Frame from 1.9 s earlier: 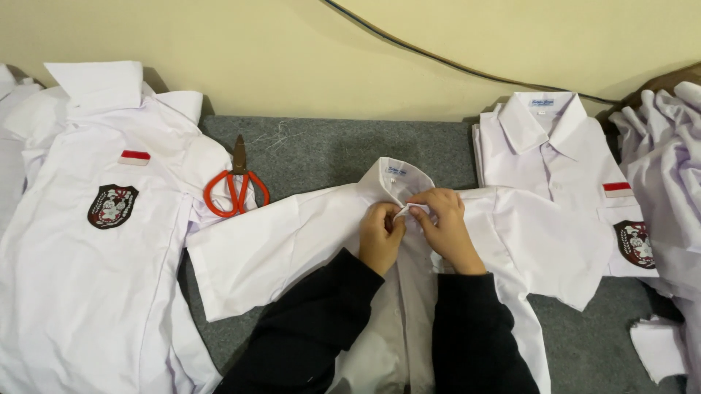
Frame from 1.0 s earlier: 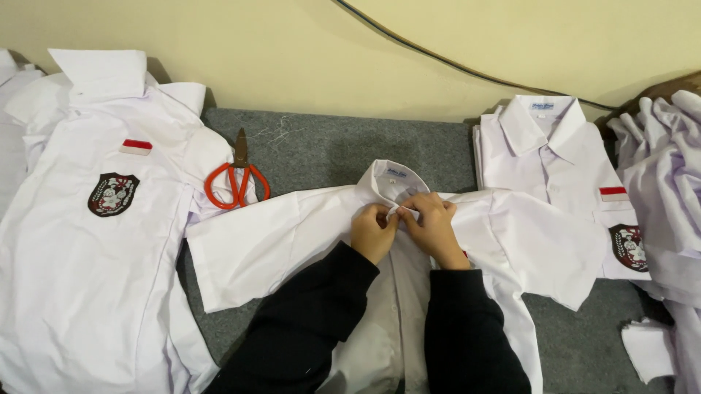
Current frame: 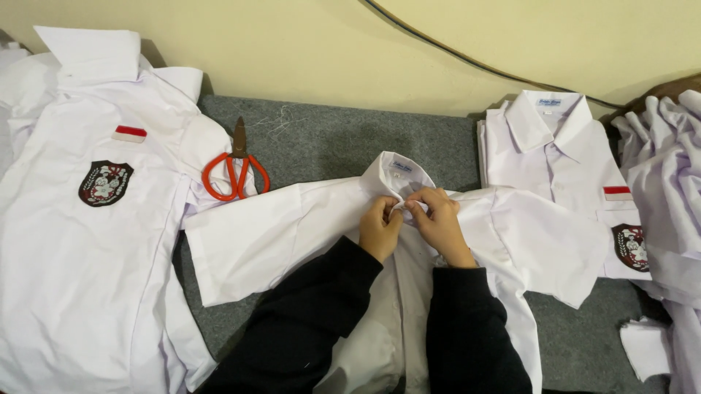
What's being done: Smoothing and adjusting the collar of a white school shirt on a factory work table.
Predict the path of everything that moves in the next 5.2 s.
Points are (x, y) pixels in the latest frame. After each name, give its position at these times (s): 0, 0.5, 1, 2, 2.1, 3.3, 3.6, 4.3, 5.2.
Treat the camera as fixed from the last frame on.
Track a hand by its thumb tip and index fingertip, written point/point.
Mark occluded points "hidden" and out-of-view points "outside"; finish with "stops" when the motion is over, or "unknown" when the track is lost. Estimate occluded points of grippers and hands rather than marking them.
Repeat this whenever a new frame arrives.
left hand: (398, 211)/(399, 207) (401, 211)/(403, 207) (402, 211)/(403, 207) (400, 207)/(395, 205) (399, 207)/(393, 205) (400, 215)/(391, 211) (404, 213)/(394, 211) (373, 181)/(366, 177) (385, 190)/(373, 184)
right hand: (407, 201)/(407, 205) (406, 204)/(407, 208) (406, 204)/(406, 212) (403, 197)/(406, 200) (400, 200)/(405, 199) (414, 205)/(413, 199) (423, 192)/(427, 197) (381, 197)/(388, 195) (376, 201)/(385, 202)

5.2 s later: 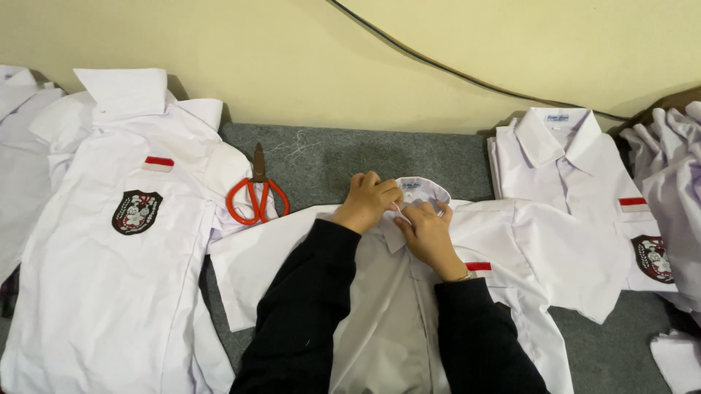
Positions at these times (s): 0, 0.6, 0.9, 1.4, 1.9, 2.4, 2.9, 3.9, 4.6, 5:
white short-sleeved school shirt: (412, 289) (413, 290) (414, 290) (414, 291) (414, 291) (404, 287) (404, 288) (421, 287) (424, 284) (430, 283)
left hand: (402, 208)/(390, 202) (387, 204)/(382, 194) (395, 207)/(394, 205) (391, 198)/(384, 194) (377, 210)/(372, 205) (373, 206)/(366, 193) (362, 195)/(358, 191) (453, 193)/(429, 201) (430, 187)/(424, 178) (431, 196)/(449, 179)
right hand: (394, 219)/(403, 220) (395, 219)/(400, 217) (400, 219)/(401, 211) (395, 214)/(402, 218) (394, 214)/(406, 215) (388, 180)/(390, 187) (387, 180)/(392, 186) (464, 206)/(473, 194) (533, 200)/(541, 202) (478, 205)/(479, 192)

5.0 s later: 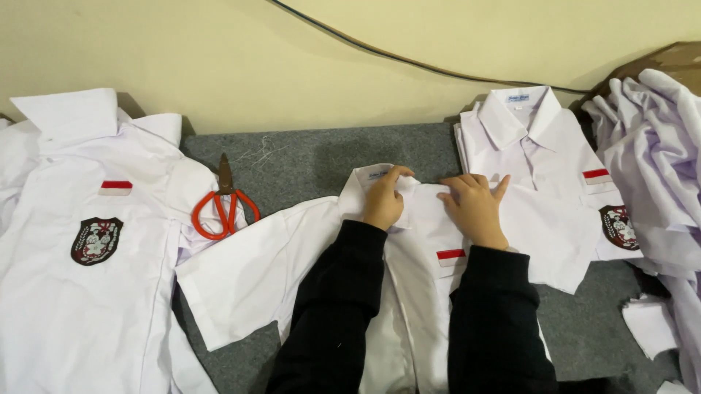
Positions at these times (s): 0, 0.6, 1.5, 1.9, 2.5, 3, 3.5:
left hand: (397, 193)/(412, 175) (401, 182)/(400, 171) (402, 175)/(397, 163) (404, 171)/(395, 158) (418, 190)/(413, 184) (356, 179)/(346, 176) (359, 187)/(348, 179)
right hand: (443, 197)/(443, 185) (451, 190)/(456, 190) (433, 182)/(437, 184) (454, 192)/(459, 188) (501, 196)/(520, 195) (403, 195)/(403, 180) (388, 209)/(392, 185)

